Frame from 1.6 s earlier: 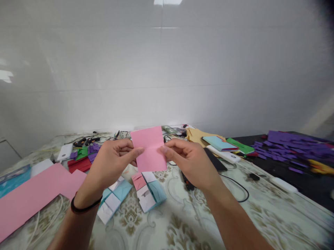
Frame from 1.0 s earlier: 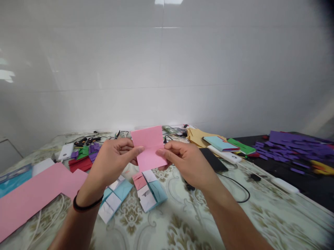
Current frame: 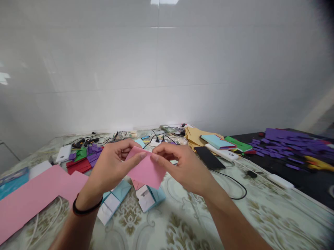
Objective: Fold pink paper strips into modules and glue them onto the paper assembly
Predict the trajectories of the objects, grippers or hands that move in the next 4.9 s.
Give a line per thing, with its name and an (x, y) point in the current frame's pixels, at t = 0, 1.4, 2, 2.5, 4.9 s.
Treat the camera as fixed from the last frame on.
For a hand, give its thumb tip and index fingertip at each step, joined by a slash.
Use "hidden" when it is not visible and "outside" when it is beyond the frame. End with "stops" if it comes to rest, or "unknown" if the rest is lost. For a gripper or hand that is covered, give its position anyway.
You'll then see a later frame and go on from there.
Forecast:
pink paper piece: (147, 169) (147, 172) (157, 156) (152, 159) hidden
left hand: (147, 153)/(145, 158) (143, 159)/(145, 162) (122, 143)/(122, 146) (147, 170)/(149, 135) unknown
right hand: (151, 154)/(151, 163) (154, 158)/(153, 163) (167, 142)/(169, 146) (162, 143)/(163, 147) unknown

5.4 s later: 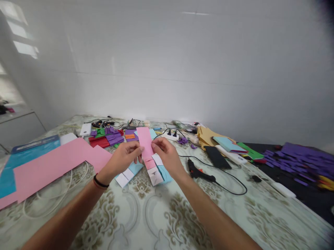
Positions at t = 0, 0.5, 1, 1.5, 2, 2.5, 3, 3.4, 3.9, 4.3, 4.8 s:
pink paper piece: (145, 142) (153, 176) (149, 178) (154, 196) (152, 214) (150, 203) (152, 203) (153, 207) (156, 190) (151, 194) (152, 190)
left hand: (146, 149)/(141, 157) (151, 186)/(143, 192) (146, 184)/(146, 186) (151, 194)/(149, 196) (151, 198)/(149, 203) (146, 189)/(146, 193) (147, 191)/(147, 195) (144, 200)/(145, 202) (151, 194)/(152, 197) (152, 198)/(147, 201) (143, 183)/(135, 189)
right hand: (151, 144)/(154, 145) (156, 184)/(154, 170) (170, 180)/(159, 178) (157, 186)/(159, 189) (152, 202)/(154, 203) (159, 197)/(159, 198) (156, 195)/(157, 197) (160, 203)/(160, 203) (162, 179)/(164, 181) (150, 203)/(150, 182) (160, 183)/(158, 183)

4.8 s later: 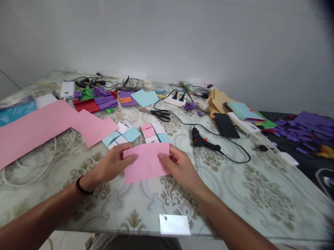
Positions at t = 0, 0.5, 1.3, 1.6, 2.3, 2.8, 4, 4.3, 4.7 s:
pink paper piece: (147, 162) (149, 170) (145, 183) (145, 176) (143, 144) (153, 152) (152, 150) (155, 156) (155, 158)
left hand: (137, 154)/(127, 160) (141, 158)/(147, 150) (140, 170)/(151, 171) (137, 165)/(145, 160) (132, 144)/(131, 140) (130, 146)/(136, 134) (142, 156)/(135, 150) (144, 164)/(141, 157) (146, 164)/(148, 156)
right hand: (158, 154)/(155, 154) (158, 160)/(150, 153) (151, 179)/(156, 173) (151, 173)/(149, 160) (166, 164)/(170, 131) (158, 171)/(155, 161) (162, 154)/(171, 143) (155, 160)/(150, 160) (153, 158)/(155, 166)

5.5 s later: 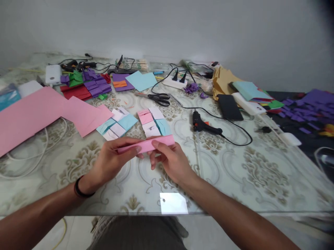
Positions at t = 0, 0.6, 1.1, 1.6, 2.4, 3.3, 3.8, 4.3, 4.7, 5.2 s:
pink paper piece: (147, 145) (147, 145) (147, 142) (142, 136) (146, 148) (137, 169) (137, 172) (139, 173) (143, 169) (144, 157)
left hand: (142, 148)/(145, 142) (140, 148)/(144, 142) (138, 144)/(140, 139) (137, 142)/(138, 138) (128, 138)/(145, 147) (143, 153)/(142, 150) (141, 152)/(138, 159) (139, 149)/(135, 160) (139, 157)/(139, 156) (140, 148)/(142, 145)
right hand: (152, 141)/(149, 148) (152, 142)/(147, 143) (159, 134)/(152, 148) (160, 134)/(156, 150) (159, 135)/(157, 152) (146, 152)/(156, 163) (142, 153)/(147, 162) (141, 154)/(149, 162) (142, 161)/(146, 165) (152, 149)/(146, 146)

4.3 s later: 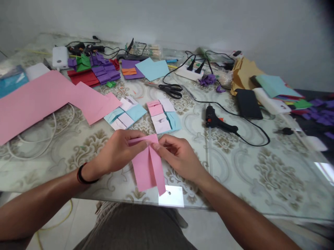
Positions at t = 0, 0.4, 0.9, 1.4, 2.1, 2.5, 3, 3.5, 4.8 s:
pink paper piece: (148, 164) (152, 161) (153, 148) (154, 146) (154, 142) (153, 138) (166, 142) hidden hidden
left hand: (149, 140)/(144, 151) (148, 148)/(147, 147) (150, 139)/(152, 136) (151, 140)/(153, 136) (149, 140)/(151, 133) (146, 139)/(150, 132) (155, 150)/(151, 153) unknown
right hand: (151, 145)/(159, 154) (151, 152)/(154, 157) (162, 141)/(156, 137) (162, 140)/(154, 136) (160, 142)/(159, 136) (159, 140)/(165, 128) (157, 148)/(163, 142) unknown

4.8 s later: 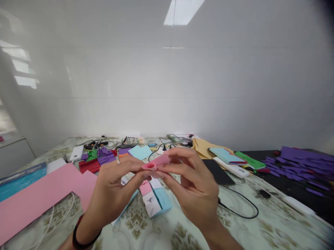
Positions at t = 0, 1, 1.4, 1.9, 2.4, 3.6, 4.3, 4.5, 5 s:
pink paper piece: (156, 164) (155, 188) (152, 183) (151, 181) (151, 177) (152, 164) (157, 158) stops
left hand: (148, 172)/(153, 173) (151, 172)/(149, 181) (148, 169)/(146, 177) (145, 166)/(144, 176) (148, 168)/(145, 176) (147, 166)/(144, 175) (152, 166)/(151, 150) (149, 163)/(150, 168) (148, 166)/(140, 178)
right hand: (159, 169)/(156, 170) (151, 164)/(156, 170) (149, 163)/(151, 167) (147, 166)/(147, 170) (148, 167)/(146, 167) (146, 168)/(146, 171) (150, 162)/(151, 166) (149, 164)/(148, 164) (147, 167)/(146, 170)

